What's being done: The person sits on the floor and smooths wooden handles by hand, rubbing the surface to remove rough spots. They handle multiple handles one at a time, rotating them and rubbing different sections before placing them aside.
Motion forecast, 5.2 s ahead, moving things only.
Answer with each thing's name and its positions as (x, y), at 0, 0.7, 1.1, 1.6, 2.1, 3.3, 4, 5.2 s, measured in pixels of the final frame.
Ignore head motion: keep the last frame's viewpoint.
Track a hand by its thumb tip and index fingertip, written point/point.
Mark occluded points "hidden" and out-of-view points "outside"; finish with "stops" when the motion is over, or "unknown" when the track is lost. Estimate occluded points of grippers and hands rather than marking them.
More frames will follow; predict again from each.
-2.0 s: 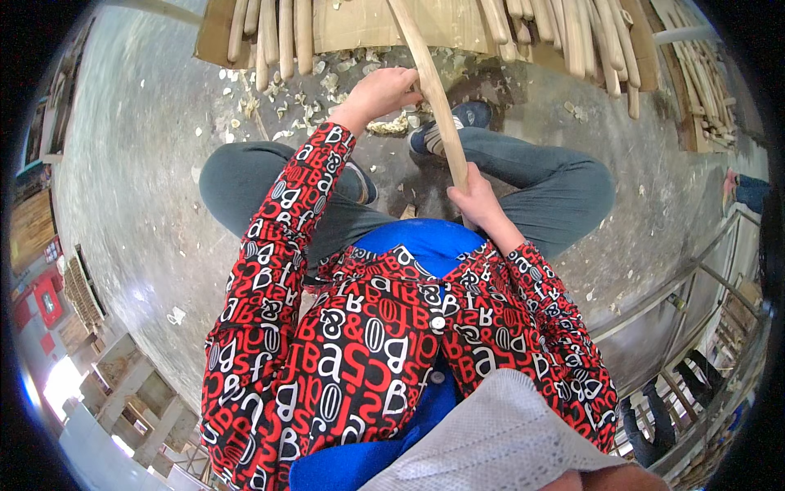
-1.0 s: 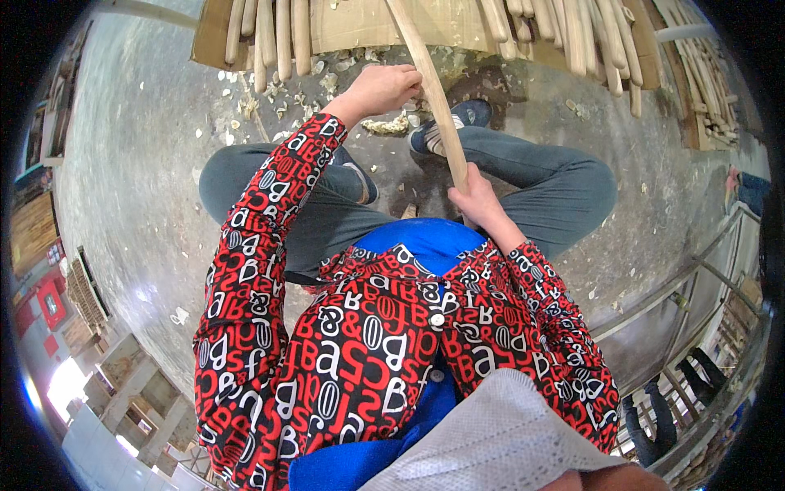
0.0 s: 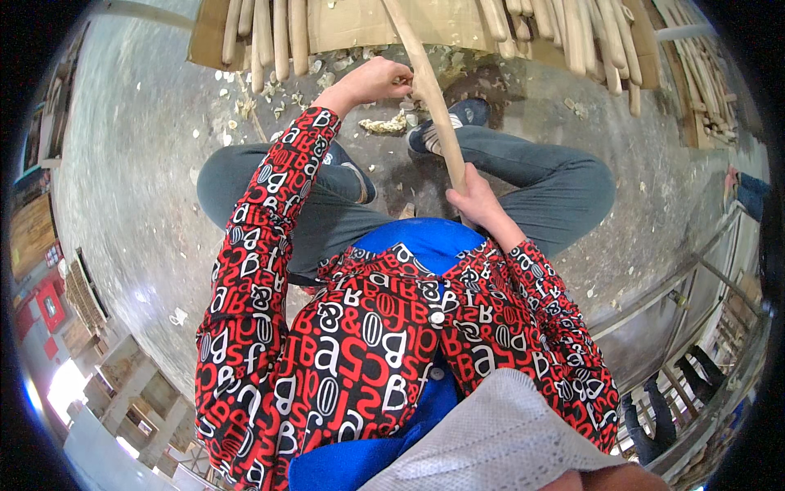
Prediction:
wooden handle: (428, 86) (432, 85) (430, 87) (430, 89) (427, 92) (427, 94) (428, 96) (463, 41)
left hand: (410, 89)/(414, 78) (415, 84)/(416, 78) (416, 84)/(413, 80) (409, 83)/(411, 81) (415, 83)/(412, 80) (409, 89)/(409, 85) (414, 87)/(411, 86) (334, 51)/(330, 47)
right hand: (449, 190)/(460, 173) (451, 194)/(454, 178) (451, 196)/(456, 179) (449, 199)/(452, 182) (449, 201)/(454, 183) (448, 200)/(452, 183) (448, 205)/(451, 179) (489, 153)/(499, 134)

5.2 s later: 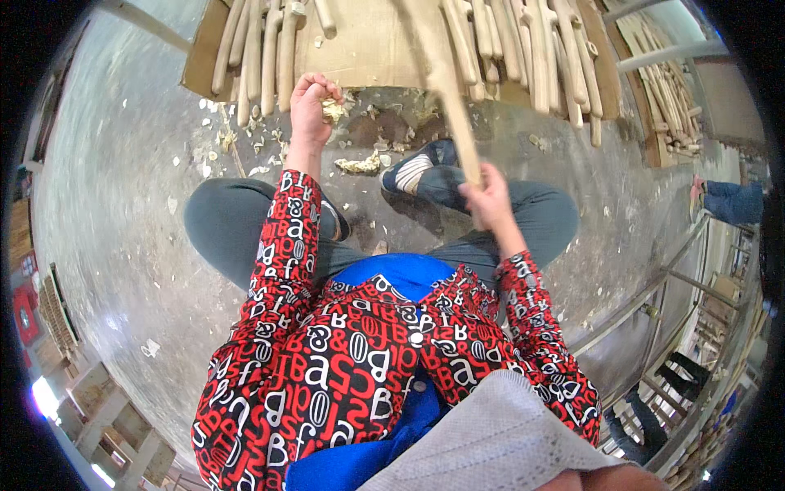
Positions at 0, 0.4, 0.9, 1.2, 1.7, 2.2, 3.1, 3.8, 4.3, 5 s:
wooden handle: (446, 86) (558, 10) outside outside hidden hidden hidden hidden hidden hidden
wooden handle: hidden (275, 46) (275, 46) (290, 17) (323, 79) (364, 88) (397, 119) (380, 101) (366, 93) (372, 94)
wad of tape scraps: (331, 110) (330, 100) (315, 81) (302, 74) (315, 85) hidden hidden (377, 117) hidden hidden
left hand: (324, 85)/(321, 81) (306, 73)/(312, 81) (287, 60)/(299, 59) (275, 59)/(281, 56) (297, 55)/(302, 46) (372, 102)/(358, 92) (387, 111)/(382, 110) (371, 89)/(374, 92) (386, 102)/(370, 98) (351, 83)/(350, 83)
right hand: (461, 185)/(470, 167) (586, 77)/(597, 65) (308, 73)/(310, 79) (313, 63)/(308, 70) (383, 132)/(375, 138) (389, 156)/(391, 157) (412, 185)/(411, 180) (425, 160)/(400, 167) (412, 154)/(390, 161) (409, 155)/(391, 163)

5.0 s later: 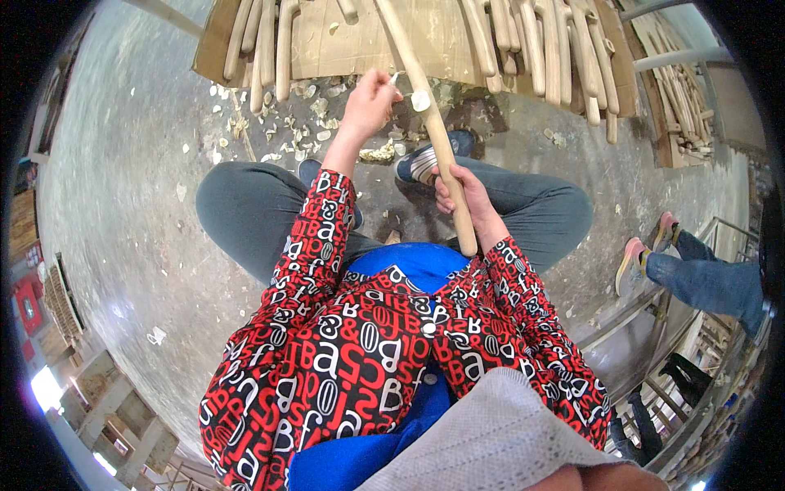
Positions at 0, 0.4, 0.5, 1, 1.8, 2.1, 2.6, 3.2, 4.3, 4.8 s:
wooden handle: (426, 104) (432, 107) (433, 109) (442, 108) (432, 110) stops
wad of tape scraps: hidden hidden hidden hidden hidden (379, 121) hidden hidden (400, 133) (401, 132)
left hand: (395, 86)/(394, 86) (424, 115)/(418, 101) (424, 115)/(419, 103) (433, 110)/(439, 103) (428, 114)/(412, 114) (388, 85)/(390, 94) (400, 110)/(406, 103) (413, 109)/(415, 116) stops
right hand: (452, 164)/(434, 171) (455, 169)/(437, 177) (455, 170)/(437, 178) (467, 167)/(446, 176) (447, 171)/(438, 178) (443, 170)/(438, 177) (438, 177)/(440, 181) (436, 181)/(439, 180) stops

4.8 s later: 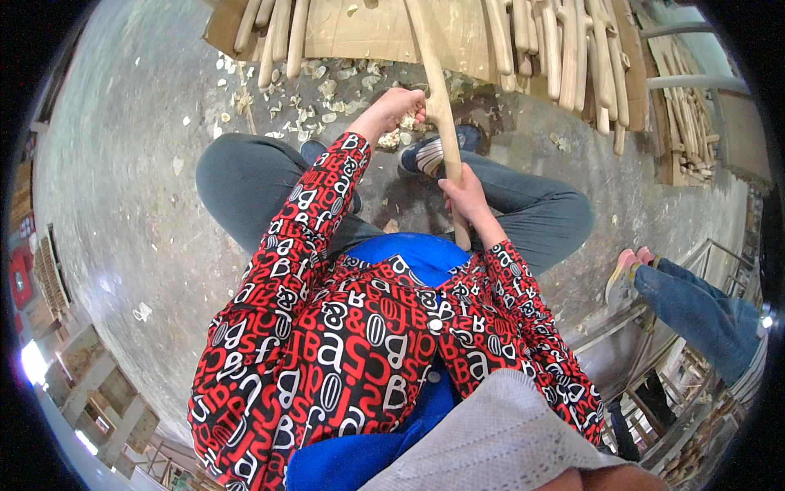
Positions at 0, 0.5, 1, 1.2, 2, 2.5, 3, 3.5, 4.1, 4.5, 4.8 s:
wooden handle: (440, 104) (439, 104) (440, 91) (491, 78) hidden hidden hidden hidden hidden hidden hidden
wooden handle: (298, 33) (298, 33) (298, 33) (298, 33) (298, 33) outside outside outside outside stops
wad of tape scraps: (408, 120) (400, 118) (401, 111) (401, 107) (402, 90) (310, 69) (361, 82) (361, 82) (364, 65) (382, 72) (378, 77)
left hand: (426, 102)/(426, 108) (412, 91)/(415, 99) (434, 110)/(428, 107) (454, 112)/(445, 119) (387, 48)/(400, 64) (321, 49)/(320, 57) (326, 46)/(348, 53) (325, 53)/(348, 54) (354, 38)/(360, 35) (373, 41)/(385, 38) (366, 52)/(358, 34)
right hand: (440, 178)/(446, 173) (441, 182)/(441, 190) (450, 178)/(446, 187) (480, 164)/(478, 169) outside (286, 45)/(319, 19) (418, 55)/(427, 36) (604, 79)/(618, 73) outside (399, 27)/(402, 14) (401, 106)/(401, 97)

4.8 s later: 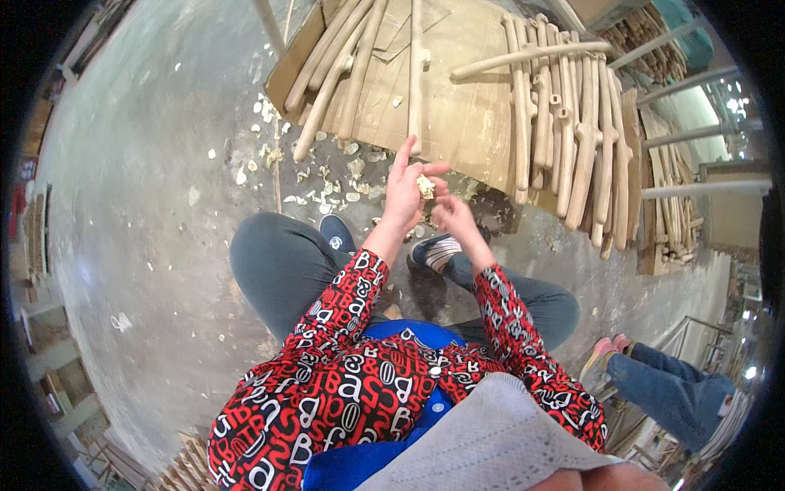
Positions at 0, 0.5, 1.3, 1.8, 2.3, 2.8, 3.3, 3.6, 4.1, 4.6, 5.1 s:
wooden handle: (530, 54) (531, 37) (635, 127) (627, 202) stops
wooden handle: (418, 64) (418, 64) (418, 64) (412, 64) (460, 166) (479, 218) (474, 230) (475, 235) (473, 231) (471, 233) (477, 235)
wad of tape scraps: (426, 187) (407, 194) hidden hidden hidden hidden hidden hidden hidden hidden hidden
left hand: (421, 162)/(415, 138) (401, 156)/(415, 168) (392, 157)/(373, 153) (420, 146)/(404, 151) (483, 285)/(471, 289) (453, 209)/(446, 201) (450, 218)/(442, 216) (444, 216)/(441, 214) (448, 220)/(443, 217) (435, 207)/(430, 204) (445, 199)/(447, 204)
right hand: (432, 208)/(433, 198) (444, 73)/(452, 66) (619, 171)/(637, 154) (529, 222)/(532, 207) (478, 208)/(463, 204) (461, 266)/(466, 247) (458, 277)/(469, 255) (456, 279)/(462, 258) (454, 280)/(461, 259) (457, 278)/(461, 259) (466, 278)/(457, 265)

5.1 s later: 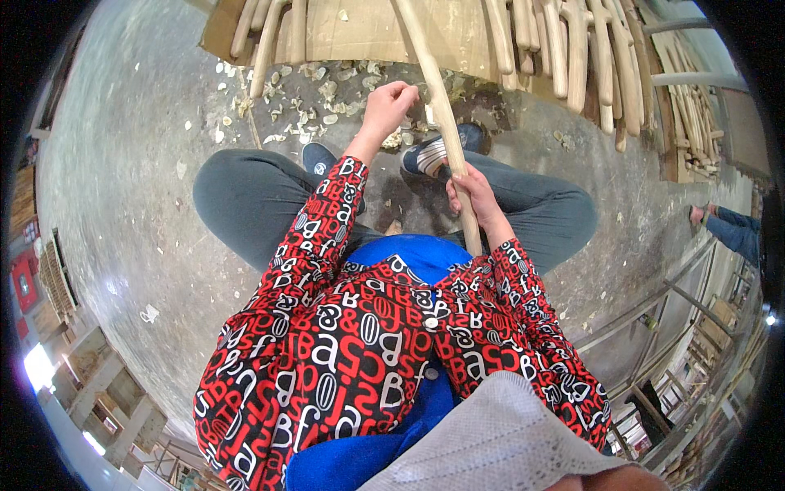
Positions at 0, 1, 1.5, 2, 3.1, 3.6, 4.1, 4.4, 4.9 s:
wooden handle: (442, 113) (450, 111) (448, 109) (448, 110) (437, 108) (445, 92) (425, 88) (441, 86) (442, 87)
left hand: (412, 92)/(416, 98) (441, 103)/(435, 105) (433, 102)/(424, 98) (444, 120)/(437, 127) (416, 120)/(406, 119) (433, 114)/(423, 116) (425, 98)/(426, 114) (428, 91)/(416, 107) (412, 87)/(412, 99)
right hand: (454, 174)/(442, 161) (475, 170)/(442, 164) (465, 168)/(443, 160) (464, 169)/(445, 161) (454, 166)/(440, 161) (472, 148)/(441, 145) (447, 143)/(429, 149) (466, 145)/(442, 149) (460, 144)/(435, 150)

